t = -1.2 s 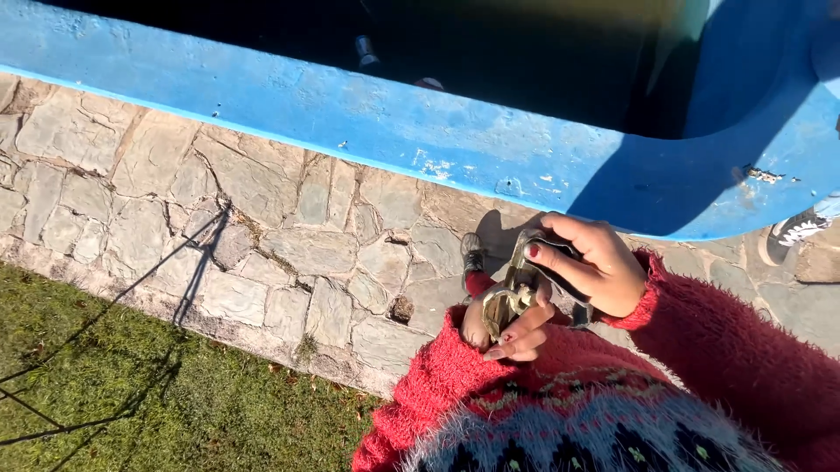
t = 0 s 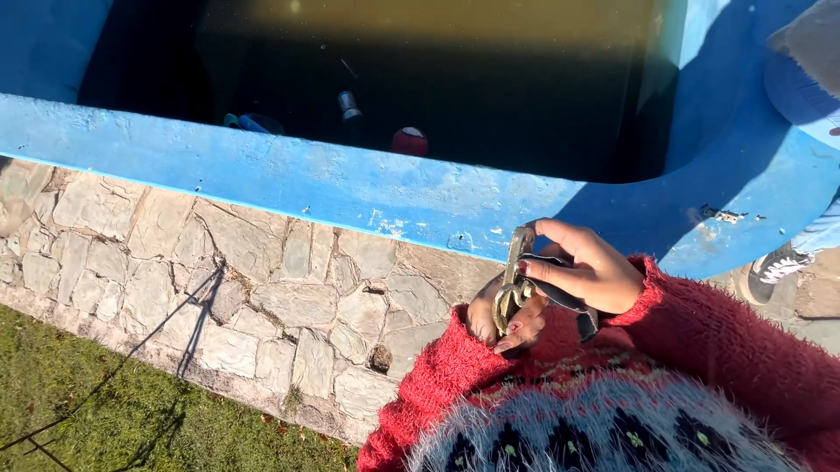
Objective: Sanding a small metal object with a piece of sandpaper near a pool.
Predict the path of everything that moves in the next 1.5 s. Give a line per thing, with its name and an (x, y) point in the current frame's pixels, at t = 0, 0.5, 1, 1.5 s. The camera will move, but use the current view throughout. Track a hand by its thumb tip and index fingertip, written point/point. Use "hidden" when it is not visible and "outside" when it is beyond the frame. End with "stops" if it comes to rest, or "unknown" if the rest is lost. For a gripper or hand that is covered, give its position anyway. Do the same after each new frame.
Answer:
small brass metal object: (512, 282) (520, 283) (532, 282) (541, 282)
dark piece of sandpaper: (560, 294) (569, 296) (576, 296) (580, 298)
left hand: (483, 338)/(530, 307) (485, 339)/(536, 306) (523, 277)/(552, 269) (523, 264)/(553, 266)
right hand: (524, 270)/(516, 255) (550, 240)/(532, 208) (534, 263)/(514, 226) (546, 260)/(523, 226)

